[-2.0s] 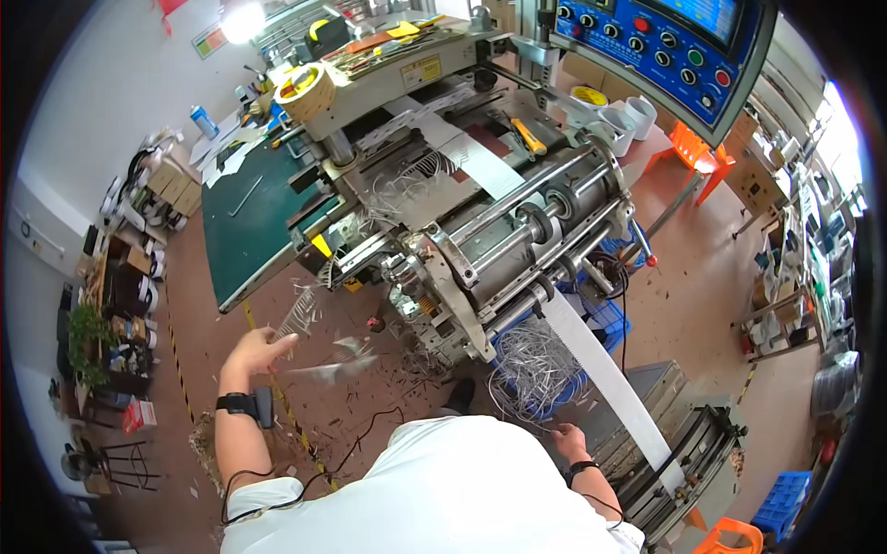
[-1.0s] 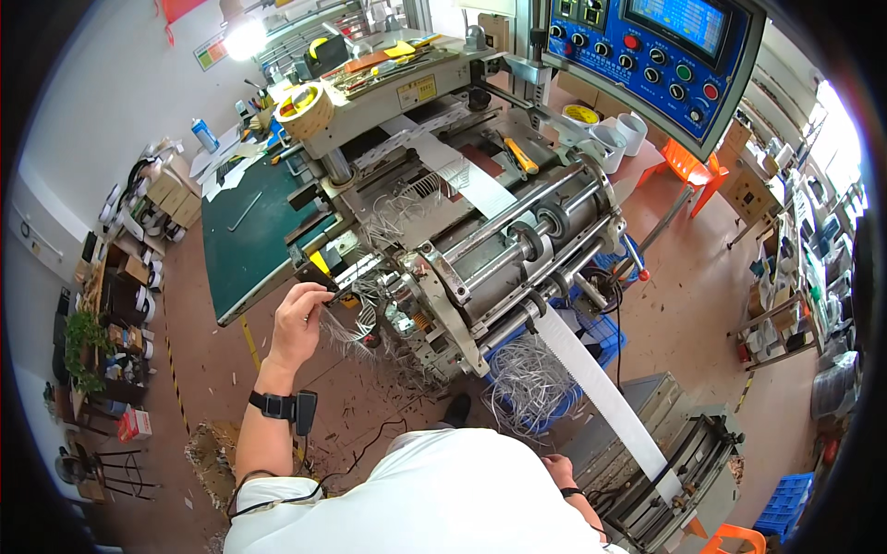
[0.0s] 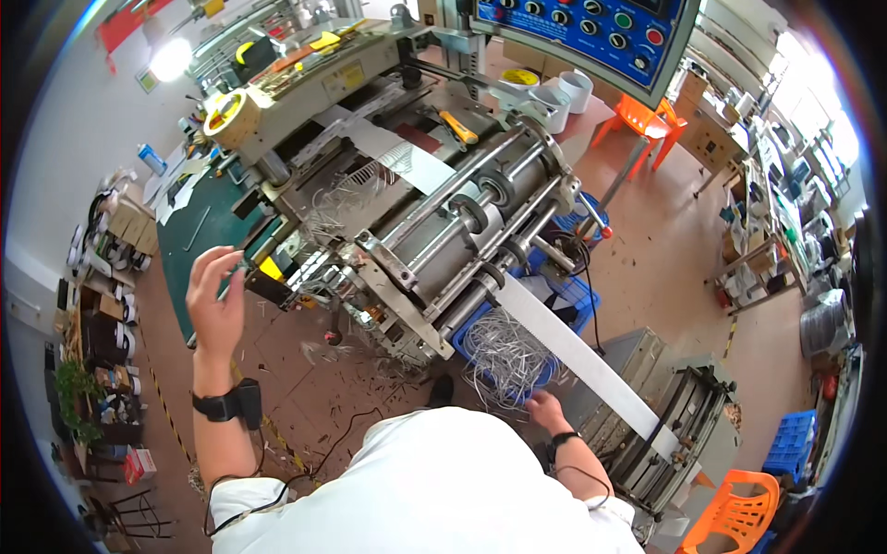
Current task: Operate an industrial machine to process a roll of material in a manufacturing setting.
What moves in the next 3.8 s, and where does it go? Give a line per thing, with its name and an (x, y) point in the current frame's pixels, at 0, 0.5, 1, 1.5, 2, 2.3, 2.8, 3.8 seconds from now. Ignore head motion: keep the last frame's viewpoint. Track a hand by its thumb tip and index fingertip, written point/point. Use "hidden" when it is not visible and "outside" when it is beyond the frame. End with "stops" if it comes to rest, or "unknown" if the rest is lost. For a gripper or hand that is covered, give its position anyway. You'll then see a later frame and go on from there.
fringed white waste trim bunch: (346, 194) (346, 194) (372, 184) (380, 183) (341, 161) (349, 168) (361, 158) (357, 160)
thin white scrap strip: (518, 397) (474, 330) hidden hidden hidden hidden hidden hidden
left hand: (237, 271)/(238, 257) (220, 280)/(220, 265) (381, 165)/(381, 151) (392, 160)/(399, 154) (330, 157)/(333, 155) (338, 149)/(334, 155) (357, 142)/(351, 136) (361, 134)/(354, 132)
right hand: (526, 403)/(532, 393) (474, 343)/(471, 347) (530, 366)/(539, 351) (540, 442)/(555, 432) (548, 438)/(556, 429) (592, 439)/(597, 432) (624, 473)/(626, 475) (615, 471)/(615, 479)

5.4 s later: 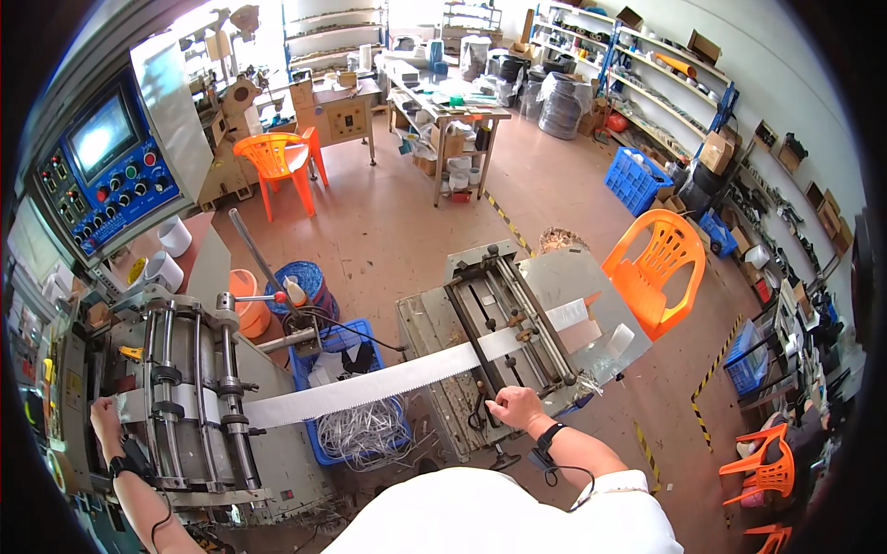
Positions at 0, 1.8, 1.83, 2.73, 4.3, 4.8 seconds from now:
left hand: (107, 405)/(107, 400) (114, 420)/(114, 422) (113, 420)/(112, 423) (111, 401)/(110, 402) (116, 402)/(116, 398) (110, 428)/(109, 425)

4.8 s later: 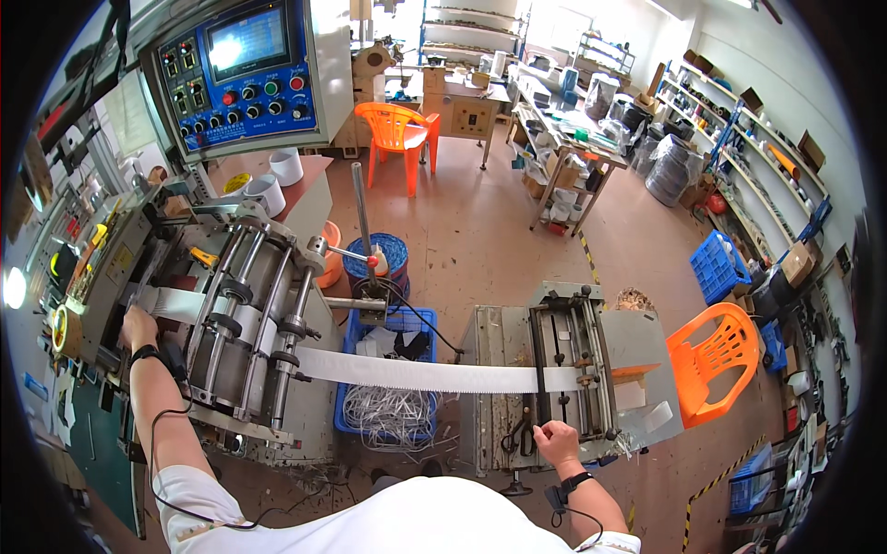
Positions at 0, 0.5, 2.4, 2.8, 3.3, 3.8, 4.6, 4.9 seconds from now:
fringed white waste trim bunch: (166, 307) (163, 309) (170, 301) (171, 304) (173, 304) (176, 303) (134, 312) (140, 310)
left hand: (144, 316)/(144, 313) (157, 294)/(150, 307) (164, 292)/(162, 291) (164, 293)/(166, 291) (166, 293)/(169, 294) (173, 300)/(173, 301) (147, 318)/(147, 318) (150, 318)/(149, 316)

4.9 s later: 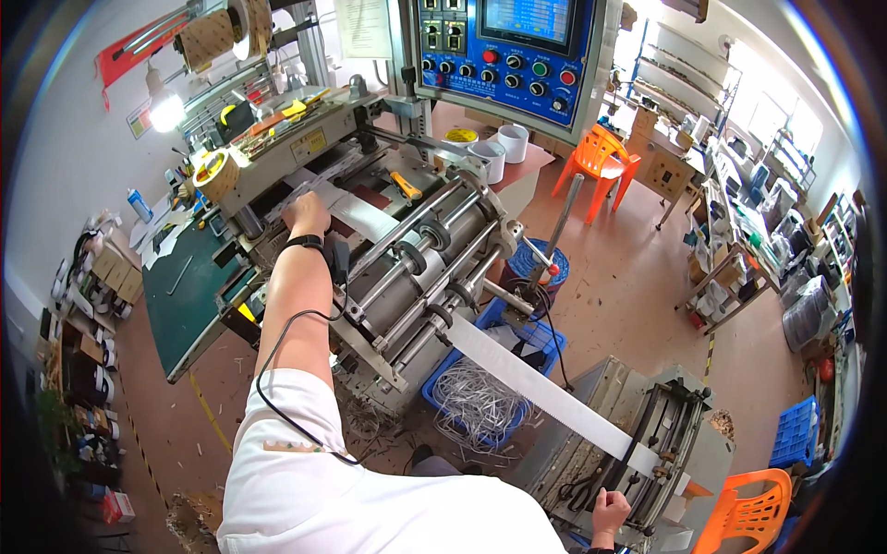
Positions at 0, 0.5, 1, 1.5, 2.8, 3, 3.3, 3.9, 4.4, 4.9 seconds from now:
fringed white waste trim bunch: (308, 198) (339, 207) (340, 207) (349, 206) (307, 219) (301, 215) (292, 232) (289, 268) hidden hidden
thin white scrap strip: hidden hidden hidden hidden hidden hidden hidden hidden (483, 434) (502, 439)
left hand: (316, 211)/(314, 208) (325, 208)/(320, 205) (337, 202)/(324, 204) (340, 207)/(350, 195) (299, 215)/(295, 201) (286, 202)/(277, 195) (257, 218)/(254, 212) (280, 290)/(274, 285) (264, 345)/(262, 354) (249, 327)/(249, 335)
right hand: (604, 491)/(606, 501) (604, 490)/(606, 500) (603, 490)/(606, 496) (604, 490)/(605, 496) (607, 490)/(609, 495) (603, 488)/(605, 492) (565, 471)/(568, 477) (529, 425)/(537, 421) (489, 438)/(486, 443) (519, 438)/(523, 436)

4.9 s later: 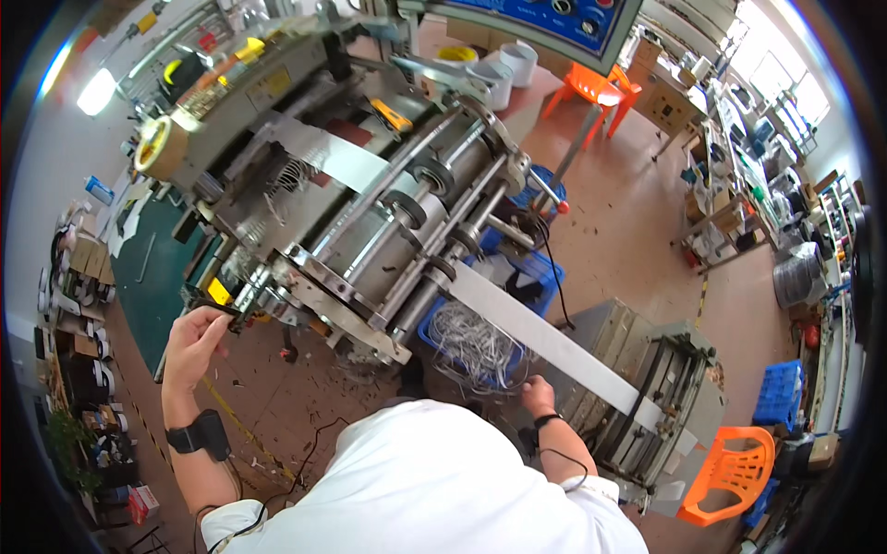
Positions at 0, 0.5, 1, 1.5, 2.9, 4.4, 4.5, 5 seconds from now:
fringed white waste trim bunch: (290, 180) (308, 176) (308, 169) (303, 165) (314, 148) (284, 186) (282, 184) hidden
thin white scrap strip: (510, 386) (498, 400) hidden hidden hidden hidden hidden hidden
left hand: (229, 313)/(232, 320) (305, 156)/(306, 149) (300, 155)/(308, 152) (304, 123)/(290, 133) (334, 111)/(318, 112) (350, 138)/(345, 136) (343, 140)/(343, 135) (331, 143)/(340, 132)
right hand: (527, 385)/(532, 383) (513, 406)/(516, 406) (521, 427)/(523, 430) (529, 421)/(528, 419) (610, 457)/(613, 468) (615, 457)/(618, 460) stops

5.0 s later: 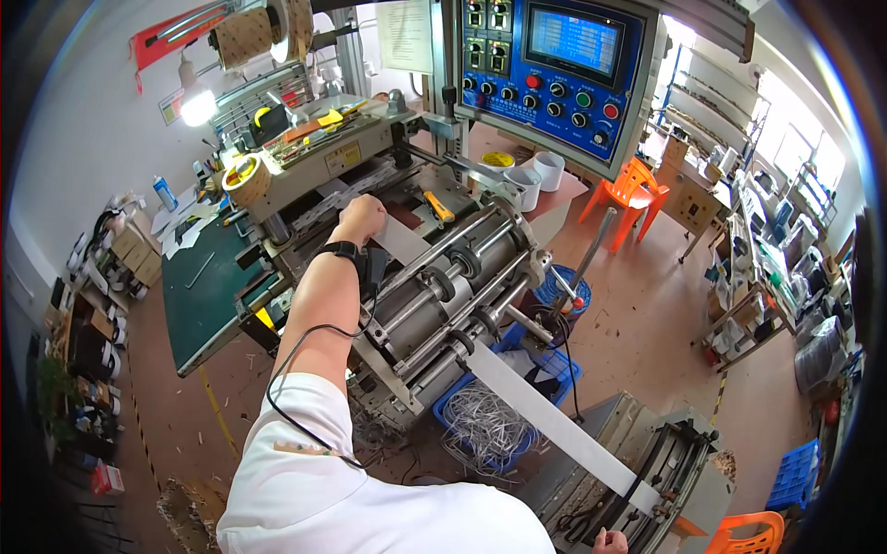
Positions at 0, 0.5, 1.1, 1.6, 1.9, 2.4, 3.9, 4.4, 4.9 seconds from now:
left hand: (375, 221)/(383, 213) (368, 224)/(379, 215) (353, 207)/(346, 204) (364, 194)/(346, 205) (354, 205)/(348, 204) (362, 184)/(353, 205) (353, 198)/(355, 196) (353, 201)/(356, 192) (359, 205)/(360, 193)

